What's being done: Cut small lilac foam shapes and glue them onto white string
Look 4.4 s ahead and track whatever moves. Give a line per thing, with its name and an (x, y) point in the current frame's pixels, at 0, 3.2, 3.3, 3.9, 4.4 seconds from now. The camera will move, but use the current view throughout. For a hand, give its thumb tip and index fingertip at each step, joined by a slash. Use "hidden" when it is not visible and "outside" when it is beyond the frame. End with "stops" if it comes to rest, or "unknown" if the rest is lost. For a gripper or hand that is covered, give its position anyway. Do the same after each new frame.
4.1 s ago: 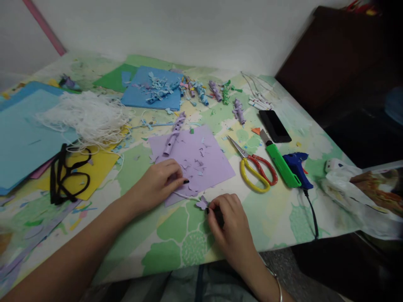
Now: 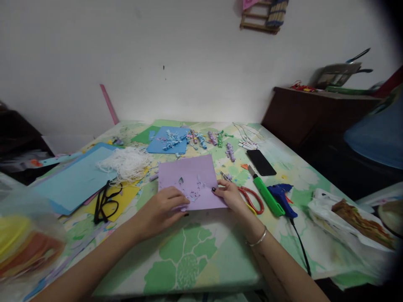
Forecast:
lilac sheet: (190, 182) (157, 108) (165, 118) (188, 221) (194, 222)
small lilac shape on white string: (227, 178) (227, 178) (227, 178) (234, 182) (229, 176)
left hand: (185, 210)/(191, 207) (146, 99)/(135, 87) (148, 114)/(137, 101) (174, 207)/(177, 206) (174, 203)/(172, 206)
right hand: (211, 185)/(209, 183) (242, 176)/(239, 177) (236, 180)/(238, 181) (239, 193)/(239, 186) (228, 171)/(230, 168)

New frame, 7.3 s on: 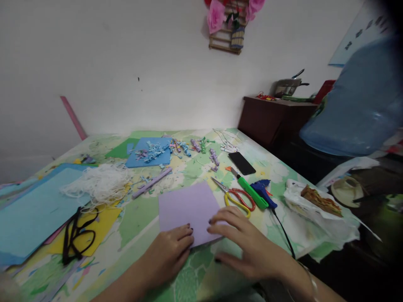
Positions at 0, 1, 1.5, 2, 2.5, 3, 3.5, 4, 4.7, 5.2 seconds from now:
left hand: (187, 246)/(196, 244) (165, 245)/(158, 255) (165, 240)/(157, 252) (164, 243)/(156, 253) (162, 244)/(158, 248) (171, 254)/(197, 241) (177, 265)/(194, 245) (143, 285)/(165, 261) (160, 273)/(173, 260) (172, 272)/(181, 259)
right hand: (215, 244)/(207, 231) (219, 226)/(221, 228) (220, 227)/(225, 229) (223, 224)/(228, 229) (223, 225)/(229, 228) (224, 226)/(221, 233) (208, 256)/(200, 240) (231, 249)/(218, 235) (211, 265)/(204, 248) (194, 275)/(183, 261)

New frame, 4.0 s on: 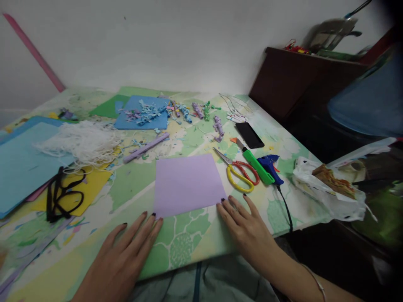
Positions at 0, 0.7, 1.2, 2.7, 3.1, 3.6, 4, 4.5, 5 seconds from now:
lilac sheet: (188, 183) (184, 187) (184, 185) (195, 193) (196, 190) (190, 191) (185, 192) stops
green utility knife: (256, 164) (256, 164) (256, 164) (256, 164) (256, 164) (253, 158) (270, 172) (271, 228) (263, 220)
left hand: (137, 244)/(161, 224) (154, 237)/(169, 226) (167, 236)/(177, 224) (131, 231)/(146, 231) (190, 219)/(187, 212) (176, 216)/(169, 222) (170, 217)/(161, 222) (193, 216)/(199, 207) (193, 213)/(203, 216)
right hand: (229, 219)/(217, 205) (208, 234)/(201, 218) (190, 241)/(179, 227) (242, 200)/(240, 199) (263, 170)/(261, 169) (252, 169)/(257, 163) (268, 184)/(271, 177) (278, 240)/(270, 227) (274, 221)/(258, 210)

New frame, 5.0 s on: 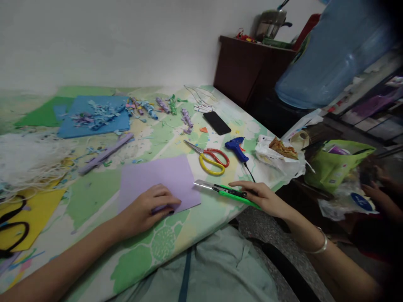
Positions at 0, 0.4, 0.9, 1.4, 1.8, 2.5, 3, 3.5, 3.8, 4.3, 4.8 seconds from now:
green utility knife: (229, 193) (230, 195) (234, 198) (232, 199) (231, 201) (230, 206) (228, 207) (224, 209) (221, 210) (219, 211) (217, 213)
left hand: (170, 206)/(181, 206) (171, 208)/(182, 211) (170, 207)/(193, 204) (174, 206)/(196, 201) (180, 205)/(197, 200) (179, 202)/(197, 199) (179, 202)/(192, 201) (176, 201)/(193, 200) (175, 200)/(194, 199) (175, 200)/(191, 200) (176, 201)/(188, 202)
right hand: (242, 192)/(230, 187) (239, 203)/(228, 188) (245, 201)/(233, 190) (247, 202)/(235, 191) (246, 202)/(235, 192) (246, 209)/(235, 198) (245, 211)/(234, 199) (244, 214)/(232, 201) (241, 215)/(229, 203) (242, 217)/(229, 205) (239, 218)/(227, 205)

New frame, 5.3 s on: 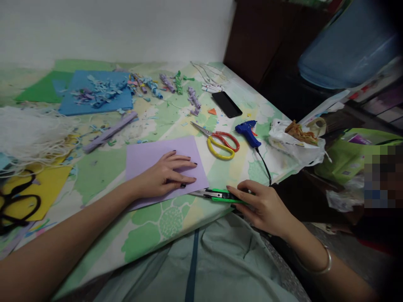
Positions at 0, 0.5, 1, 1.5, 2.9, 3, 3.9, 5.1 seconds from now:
lilac sheet: (166, 169) (166, 169) (167, 174) (177, 162) (174, 160) stops
green utility knife: (222, 195) (214, 197) (217, 196) (229, 175) (227, 175) (228, 175) (224, 177) (215, 183)
left hand: (184, 182)/(196, 184) (183, 182)/(196, 184) (178, 151)/(174, 140) (178, 139)/(177, 126) (171, 178)/(188, 178) stops
right hand: (237, 202)/(226, 189) (230, 204)/(219, 190) (233, 203)/(223, 189) (243, 179)/(235, 168) (242, 177)/(231, 170) (242, 177)/(230, 169) (240, 179)/(228, 171) (231, 184)/(220, 175)

